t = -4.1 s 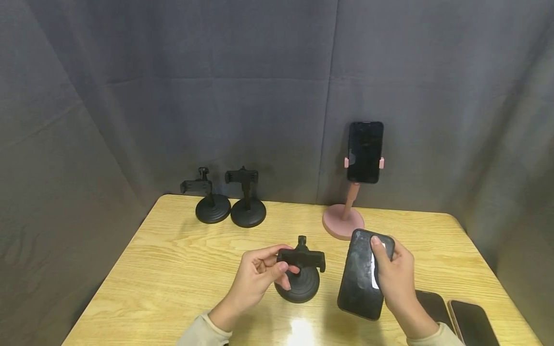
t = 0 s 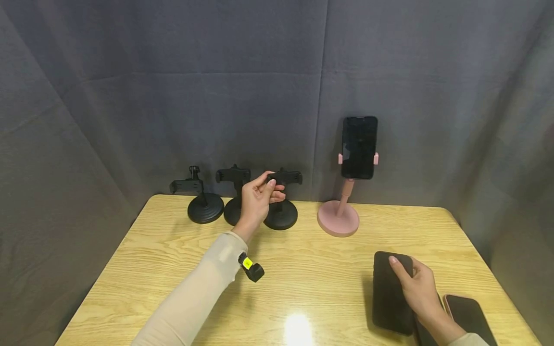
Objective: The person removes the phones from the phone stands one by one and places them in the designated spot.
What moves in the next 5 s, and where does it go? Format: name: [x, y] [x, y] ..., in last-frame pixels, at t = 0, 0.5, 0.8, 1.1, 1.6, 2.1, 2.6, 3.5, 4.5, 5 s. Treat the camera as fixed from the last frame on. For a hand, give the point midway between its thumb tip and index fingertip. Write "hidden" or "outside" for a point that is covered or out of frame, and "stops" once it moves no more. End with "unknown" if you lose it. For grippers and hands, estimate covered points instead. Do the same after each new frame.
black smartphone: [393, 292] [396, 297] [399, 302] [401, 303] [400, 308] [397, 312] [397, 313] stops
right hand: [385, 254] [386, 257] [390, 261] [391, 263] [384, 269] [381, 273] [383, 279] [385, 284] stops

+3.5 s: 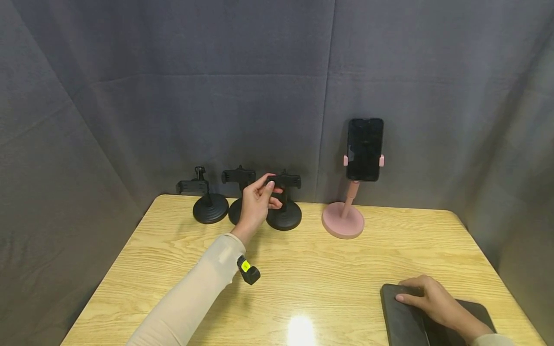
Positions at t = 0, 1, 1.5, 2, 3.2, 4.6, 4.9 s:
left hand: [277, 176] [277, 179] [276, 180] [273, 183] [281, 200] [305, 208] [309, 206]
right hand: [390, 287] [390, 289] [391, 289] [390, 288] [388, 283] [367, 247] [367, 238]

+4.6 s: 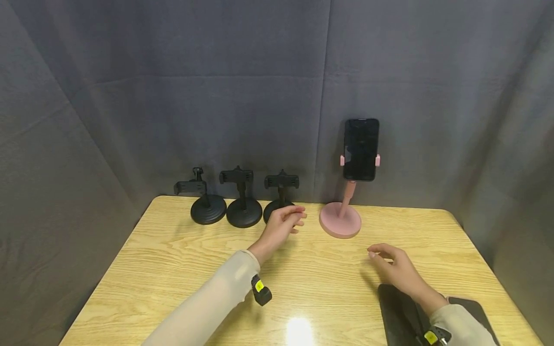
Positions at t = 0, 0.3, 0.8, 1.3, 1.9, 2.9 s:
left hand: [303, 208] [307, 206] [308, 202] [312, 197] [327, 192] unknown
right hand: [364, 246] [364, 238] [365, 230] [366, 220] [371, 198] unknown

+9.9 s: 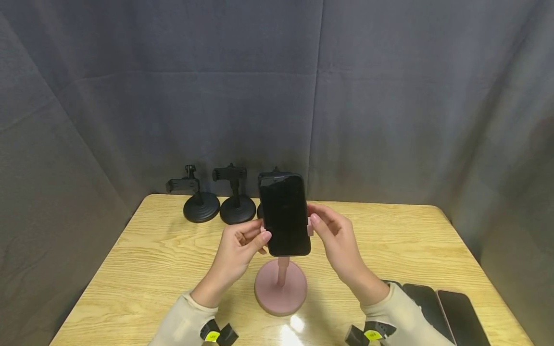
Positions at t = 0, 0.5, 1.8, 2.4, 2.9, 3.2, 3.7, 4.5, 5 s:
right hand: [306, 209] [289, 195] [291, 196] [292, 196] [292, 194] stops

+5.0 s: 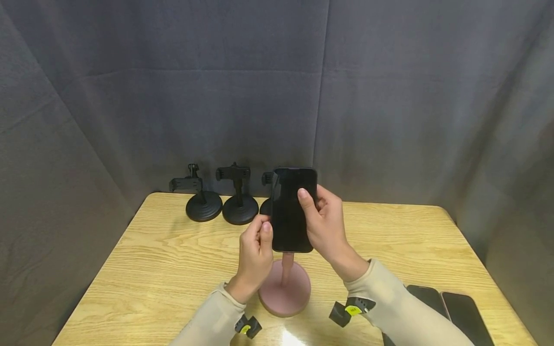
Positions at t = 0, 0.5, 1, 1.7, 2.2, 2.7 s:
black smartphone: [293, 210] [293, 208] [291, 206] [292, 202] [293, 199] [345, 142]
left hand: [275, 220] [274, 220] [273, 221] [274, 220] [275, 220] [267, 227]
right hand: [295, 191] [294, 188] [293, 187] [295, 182] [295, 179] [352, 133]

